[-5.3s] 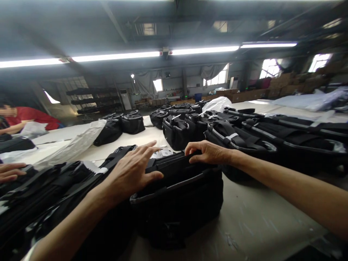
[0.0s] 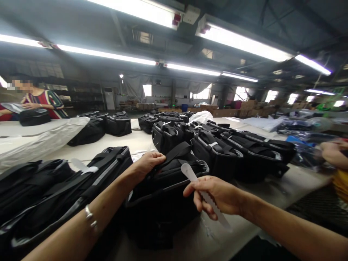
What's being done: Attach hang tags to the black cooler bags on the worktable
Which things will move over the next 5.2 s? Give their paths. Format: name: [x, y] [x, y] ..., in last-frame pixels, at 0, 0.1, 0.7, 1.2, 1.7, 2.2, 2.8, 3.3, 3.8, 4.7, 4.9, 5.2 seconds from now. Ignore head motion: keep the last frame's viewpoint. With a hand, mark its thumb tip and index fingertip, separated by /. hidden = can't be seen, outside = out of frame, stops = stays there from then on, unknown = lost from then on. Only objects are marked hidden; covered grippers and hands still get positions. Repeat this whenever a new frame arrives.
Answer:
white serrated plastic strap tie: [204, 194] [199, 191] [187, 185] [180, 188] [171, 175] [163, 165] [162, 160] [164, 161] [166, 160] [168, 160] stops
left hand: [172, 157]/[164, 164] [172, 157]/[165, 164] [173, 159]/[169, 166] [170, 163]/[164, 161] [170, 164]/[165, 163] [164, 160]/[162, 162] [160, 159]/[161, 160] [162, 160]/[162, 162] [163, 164]/[164, 163] [172, 165]/[174, 159] [172, 166]/[176, 163] [177, 162]/[172, 157]
right hand: [190, 185]/[186, 196] [186, 184]/[181, 194] [175, 175]/[172, 178] [168, 177]/[164, 172] [169, 181]/[171, 185] [162, 175]/[166, 169] [163, 161]/[166, 164] [162, 163]/[166, 163] [165, 165]/[165, 157] [162, 146]/[163, 147] [162, 145]/[163, 145] [167, 158]/[168, 156]

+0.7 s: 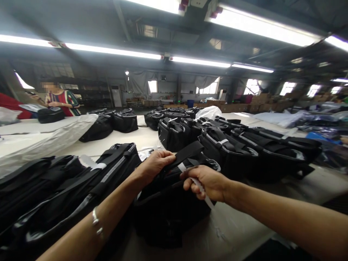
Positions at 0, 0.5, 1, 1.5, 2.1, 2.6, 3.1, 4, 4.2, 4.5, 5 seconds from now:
white serrated plastic strap tie: [197, 185] [188, 188] [179, 174] [171, 164] [170, 159] [171, 159] [173, 159] [176, 159] [178, 159] [178, 159] [182, 164]
left hand: [182, 158]/[177, 165] [178, 162]/[172, 159] [178, 163]/[173, 162] [172, 159]/[170, 160] [167, 158]/[168, 158] [169, 159]/[170, 160] [170, 162]/[171, 162] [180, 164]/[182, 157] [181, 165]/[184, 162] [186, 161]/[180, 156] [188, 173]/[189, 154]
right hand: [183, 174]/[181, 177] [177, 176]/[171, 171] [177, 182]/[179, 185] [171, 175]/[174, 168] [170, 160]/[173, 162] [170, 162]/[174, 161] [173, 164]/[172, 155] [169, 144]/[171, 145] [170, 142]/[170, 142] [175, 156]/[176, 154] [177, 157]/[179, 158]

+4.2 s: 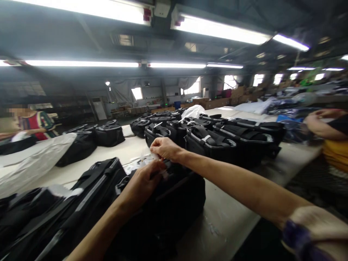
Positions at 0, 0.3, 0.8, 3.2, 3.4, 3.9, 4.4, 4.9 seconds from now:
black cooler bag with gray trim: [164, 204] [164, 204] [164, 204] [177, 184] [196, 171] [209, 167] [195, 162] [188, 165]
white serrated plastic strap tie: [160, 167] [159, 167] [164, 171] [173, 145] stops
left hand: [162, 173]/[165, 169] [166, 167]/[162, 162] [170, 179]/[170, 160] unknown
right hand: [150, 151]/[151, 151] [155, 165]/[157, 161] [159, 165]/[161, 165] [213, 185]/[224, 186] [223, 180]/[233, 182] [210, 184]/[212, 186] [199, 163]/[199, 166] [196, 162]/[197, 167]

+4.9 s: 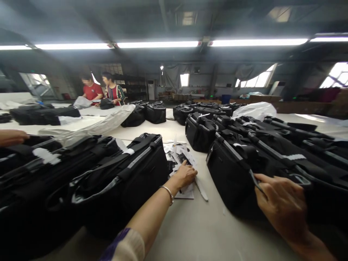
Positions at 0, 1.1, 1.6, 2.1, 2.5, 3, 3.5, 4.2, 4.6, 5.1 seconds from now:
small black-and-white hang tag with string: hidden hidden hidden hidden hidden hidden [192, 186] [221, 216] [168, 256] [162, 232]
right hand: [259, 179]/[259, 186] [192, 190]/[189, 186] [177, 175]/[180, 171] [190, 169]/[190, 171] [195, 167]/[194, 160] [194, 172]/[193, 164] [193, 184]/[195, 183] [206, 195]/[205, 197] [189, 232]/[189, 230] [162, 217]/[159, 200]

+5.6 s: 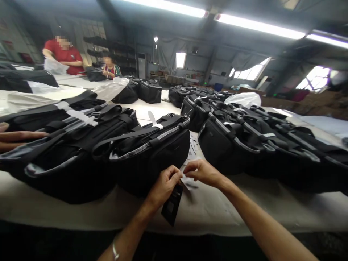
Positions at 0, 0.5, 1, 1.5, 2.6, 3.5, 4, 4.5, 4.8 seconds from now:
small black-and-white hang tag with string: [189, 183] [215, 191] [211, 200] [213, 200] [208, 181] [202, 176] [208, 176] [225, 173] [226, 169]
long black hang tag: [172, 204] [205, 177] [205, 181] [201, 176] [198, 200] [199, 199] [190, 195] [197, 196] [203, 196]
left hand: [183, 173]/[181, 181] [197, 181]/[200, 179] [203, 188]/[205, 191] [217, 206]/[211, 194] [194, 184]/[193, 188] [195, 177]/[190, 179] [187, 179]/[182, 175] unknown
right hand: [186, 176]/[183, 173] [213, 160]/[208, 161] [214, 161]/[208, 162] [218, 160]/[215, 160] [210, 166]/[206, 162] [223, 166]/[214, 166] [239, 163]/[229, 161] [243, 159]/[236, 160] [241, 159]/[233, 161]

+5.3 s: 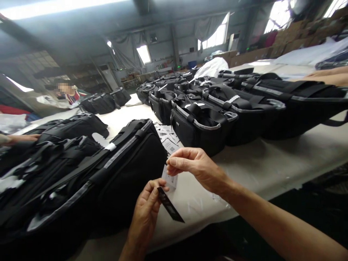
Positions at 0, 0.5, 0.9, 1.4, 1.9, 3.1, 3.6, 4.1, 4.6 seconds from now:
small black-and-white hang tag with string: [170, 178] [171, 177] [181, 172] [169, 173] [162, 184] [174, 186] [175, 177] hidden hidden
long black hang tag: [170, 205] [174, 195] [178, 192] [177, 193] [173, 212] [179, 193] [173, 184] [185, 205] [160, 243]
left hand: [159, 186]/[160, 188] [169, 183]/[170, 189] [176, 180]/[177, 187] [167, 176]/[168, 183] [165, 188]/[164, 196] [177, 182]/[171, 184] [170, 182]/[168, 187] [145, 182]/[147, 187] [105, 192]/[115, 192]
right hand: [170, 160]/[169, 164] [193, 164]/[192, 168] [198, 162]/[196, 166] [182, 168]/[183, 172] [168, 194]/[169, 196] [180, 186]/[177, 187] [175, 184]/[168, 172] [175, 183]/[169, 180] [100, 203]/[118, 194]

